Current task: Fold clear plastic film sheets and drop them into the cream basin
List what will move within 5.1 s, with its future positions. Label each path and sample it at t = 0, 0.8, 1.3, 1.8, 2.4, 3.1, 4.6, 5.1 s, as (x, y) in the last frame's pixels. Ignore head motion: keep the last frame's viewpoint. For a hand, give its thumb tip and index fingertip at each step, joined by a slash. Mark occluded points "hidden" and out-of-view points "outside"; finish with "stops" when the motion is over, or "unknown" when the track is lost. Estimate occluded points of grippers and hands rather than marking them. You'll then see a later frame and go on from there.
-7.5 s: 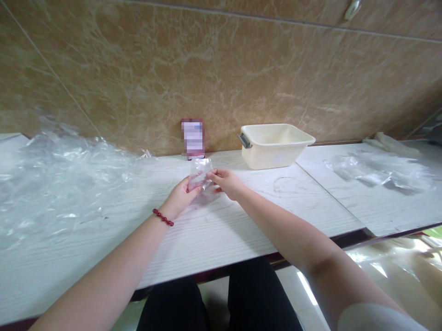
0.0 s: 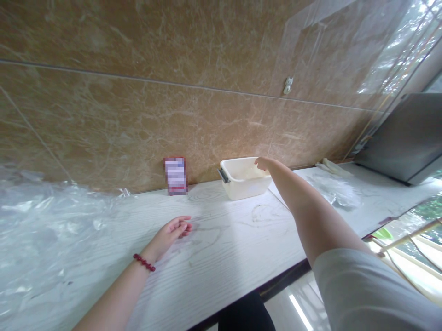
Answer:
clear plastic film sheet: hidden hidden hidden hidden hidden (85, 221) (178, 206) (182, 205)
left hand: (186, 224)/(190, 219) (187, 224)/(191, 219) (187, 225)/(191, 219) (180, 222)/(184, 216) (88, 241)/(87, 231) (103, 218)/(102, 220) (157, 194)/(155, 190) (162, 191)/(162, 195)

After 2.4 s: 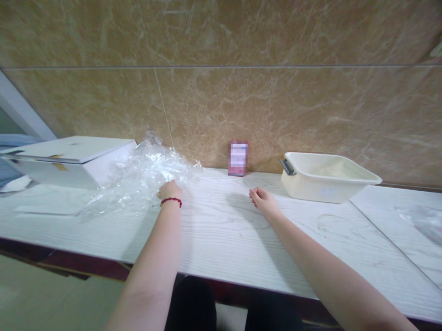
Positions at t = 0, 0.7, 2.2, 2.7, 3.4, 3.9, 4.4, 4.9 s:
clear plastic film sheet: hidden (179, 173) (241, 179) (246, 177) (251, 181) (250, 177) (252, 161) (245, 198)
left hand: (177, 188)/(177, 182) (188, 174)/(186, 176) (229, 161)/(227, 159) (233, 160)/(232, 165) (239, 170)/(234, 173) (239, 163)/(234, 163) (235, 143)/(231, 141) (228, 198)/(228, 198)
right hand: (251, 190)/(251, 197) (249, 191)/(249, 198) (261, 162)/(259, 169) (272, 151)/(270, 161) (284, 152)/(278, 160) (277, 148)/(273, 155) (281, 137)/(281, 143) (271, 211)/(264, 207)

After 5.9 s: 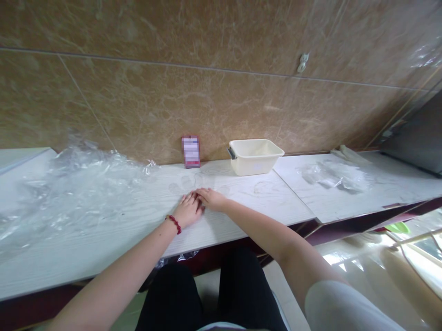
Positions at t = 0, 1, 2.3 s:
left hand: (203, 207)/(202, 196) (204, 208)/(200, 195) (193, 194)/(188, 183)
right hand: (200, 197)/(195, 191) (195, 186)/(194, 179) (198, 196)/(203, 185)

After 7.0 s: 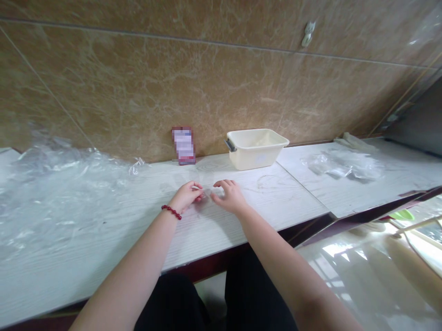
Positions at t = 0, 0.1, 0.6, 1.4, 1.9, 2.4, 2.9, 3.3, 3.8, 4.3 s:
clear plastic film sheet: (200, 194) (201, 194) (201, 195) (199, 195) (198, 195) (190, 195) stops
left hand: (204, 191)/(203, 188) (201, 193)/(202, 191) (201, 194)/(203, 187) (201, 197)/(203, 192) (185, 188)/(184, 177) (160, 186)/(156, 184) (167, 184)/(167, 184) (174, 182)/(166, 171) (176, 187)/(173, 177) (174, 193)/(175, 188)
right hand: (214, 195)/(214, 188) (218, 192)/(217, 188) (217, 197)/(214, 192) (216, 202)/(214, 191) (220, 188)/(220, 180) (183, 182)/(179, 181) (184, 189)/(178, 190) (179, 186)/(177, 175) (183, 181)/(177, 179) (194, 185)/(191, 187)

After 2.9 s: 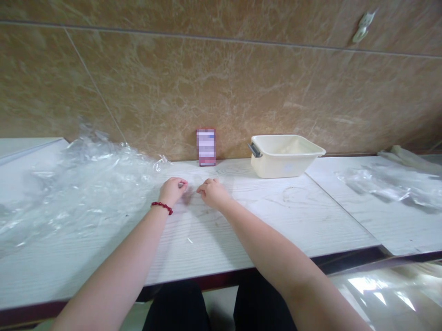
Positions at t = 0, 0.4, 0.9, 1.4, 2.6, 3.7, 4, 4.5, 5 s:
left hand: (187, 184)/(186, 184) (194, 183)/(187, 171) (196, 189)/(194, 178) (193, 194)/(194, 190) (196, 199)/(196, 191) (190, 206)/(193, 191) (190, 203)/(192, 187) (190, 189)/(190, 184) (193, 190)/(194, 184)
right hand: (203, 192)/(196, 192) (199, 188)/(198, 176) (203, 183)/(198, 181) (214, 188)/(210, 190) (206, 195)/(205, 190) (217, 192)/(216, 185) (218, 187)/(217, 180) (226, 184)/(223, 183) (229, 239)/(230, 240)

